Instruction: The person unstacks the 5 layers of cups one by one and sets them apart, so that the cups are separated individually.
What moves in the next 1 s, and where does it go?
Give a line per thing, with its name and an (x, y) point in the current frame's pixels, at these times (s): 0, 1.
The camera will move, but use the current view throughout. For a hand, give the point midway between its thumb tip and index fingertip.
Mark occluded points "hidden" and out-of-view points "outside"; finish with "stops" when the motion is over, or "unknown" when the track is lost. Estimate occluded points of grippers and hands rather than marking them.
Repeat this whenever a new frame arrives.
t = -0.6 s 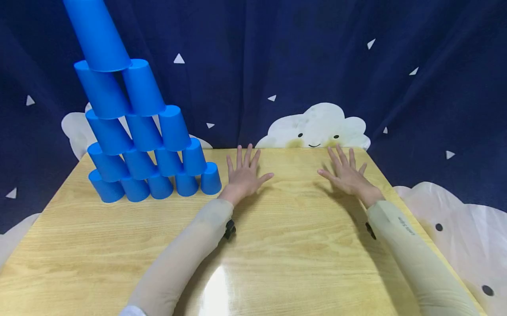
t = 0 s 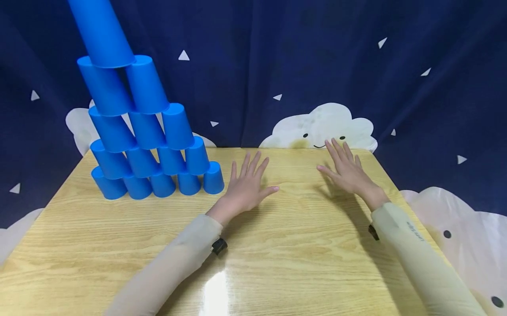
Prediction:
left hand: (275, 172) (163, 212)
right hand: (324, 153) (231, 90)

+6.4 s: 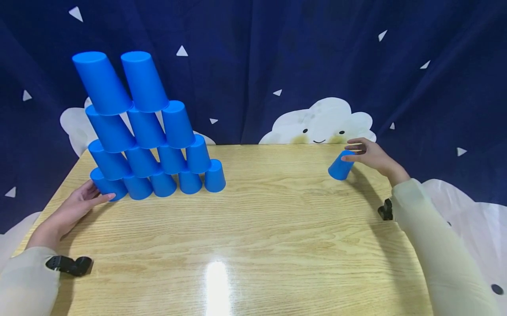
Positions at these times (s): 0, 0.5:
right hand: (346, 149) (320, 115)

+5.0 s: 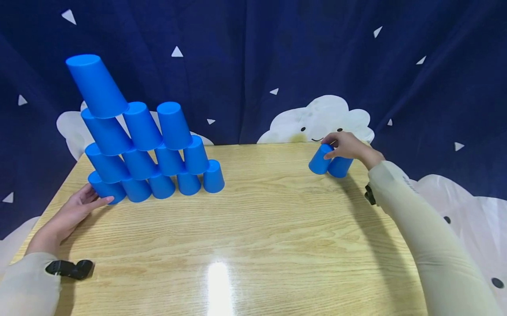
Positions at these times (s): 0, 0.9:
right hand: (325, 150) (319, 137)

